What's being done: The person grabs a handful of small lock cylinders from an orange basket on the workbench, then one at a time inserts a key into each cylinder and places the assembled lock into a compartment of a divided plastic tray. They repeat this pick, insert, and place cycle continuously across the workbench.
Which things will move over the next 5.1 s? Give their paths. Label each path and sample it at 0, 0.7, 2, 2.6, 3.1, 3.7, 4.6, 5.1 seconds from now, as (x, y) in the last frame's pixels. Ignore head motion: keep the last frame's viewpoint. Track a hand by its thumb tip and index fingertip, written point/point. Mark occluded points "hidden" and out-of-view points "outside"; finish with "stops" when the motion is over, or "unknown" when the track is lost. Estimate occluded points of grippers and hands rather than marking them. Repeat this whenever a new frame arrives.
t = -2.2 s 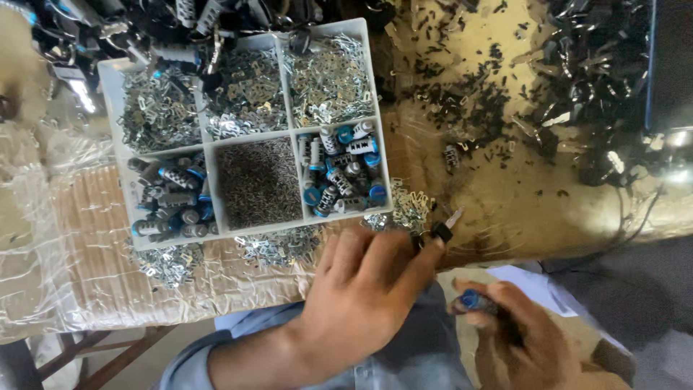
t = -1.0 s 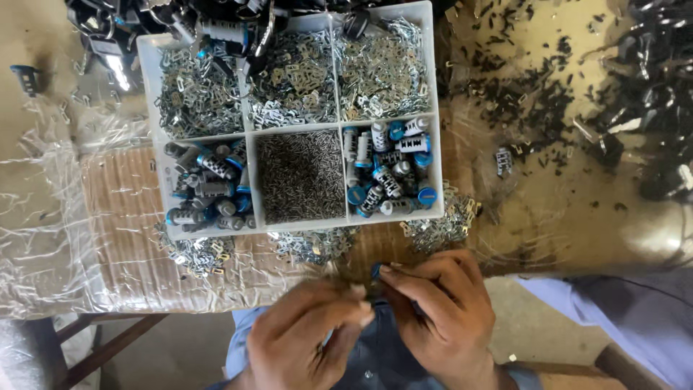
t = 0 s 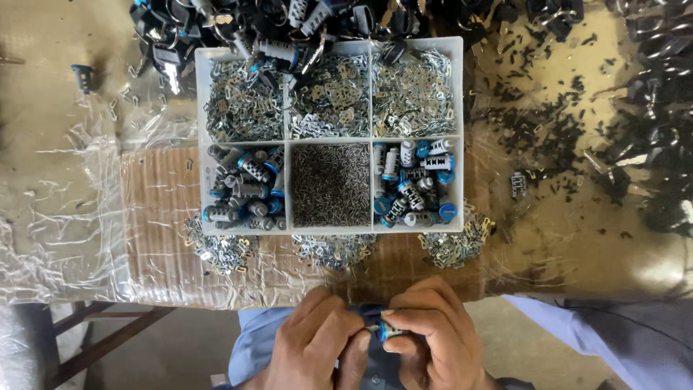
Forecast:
grey lock cylinder with blue cap: hidden hidden (375, 168) (370, 187) (366, 185) (366, 190) (364, 183) (373, 169)
left hand: (367, 335)/(354, 331) outside/(349, 388) (356, 193)/(345, 176) (348, 205)/(340, 192) (351, 193)/(338, 178) (340, 187)/(319, 180) (348, 200)/(309, 209) (346, 183)/(334, 175)
right hand: (382, 336)/(395, 312) (409, 256)/(442, 208) (378, 190)/(382, 147) (371, 205)/(376, 169) (365, 208)/(366, 172) (370, 204)/(380, 178) (368, 203)/(373, 174) (371, 192)/(382, 144)

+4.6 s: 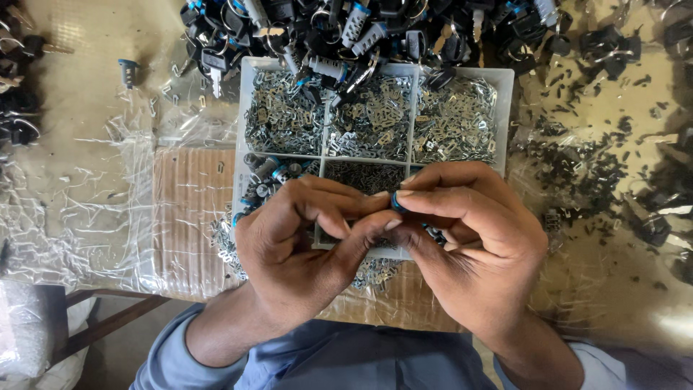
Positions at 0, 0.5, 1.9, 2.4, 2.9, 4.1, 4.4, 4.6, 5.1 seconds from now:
grey lock cylinder with blue cap: (396, 203) (408, 190) (418, 190) (404, 210) (401, 209) (405, 209) (402, 208) (399, 209) (411, 202)
left hand: (380, 219)/(340, 224) (376, 200)/(365, 190) (372, 208)/(363, 189) (382, 216)/(370, 201) (402, 206)/(381, 193) (384, 212)/(377, 197) (384, 222)/(373, 210) (389, 209)/(374, 197) (375, 208)/(378, 192)
right hand: (397, 223)/(407, 195) (403, 213)/(421, 167) (407, 209)/(427, 160) (403, 218)/(416, 190) (393, 218)/(408, 191) (404, 222)/(419, 194) (402, 220)/(412, 197) (400, 212)/(410, 182) (409, 213)/(427, 183)

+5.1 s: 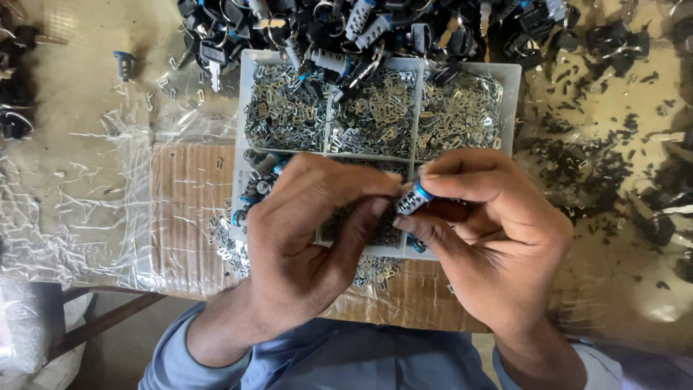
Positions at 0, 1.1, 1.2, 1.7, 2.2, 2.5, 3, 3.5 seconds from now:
grey lock cylinder with blue cap: (414, 199) (414, 203) (414, 207) (418, 195) (415, 204) (399, 215) (542, 361) (462, 365)
left hand: (377, 205)/(380, 189) (379, 212)/(361, 203) (390, 211)/(369, 200) (376, 205)/(373, 186) (391, 212)/(366, 204) (379, 226)/(354, 204) (400, 262)/(415, 242) (685, 159)/outside
right hand: (411, 210)/(430, 179) (415, 213)/(431, 185) (413, 214)/(428, 193) (412, 209)/(436, 178) (411, 212)/(429, 192) (401, 232)/(414, 206) (513, 380)/(556, 356) (447, 380)/(474, 357)

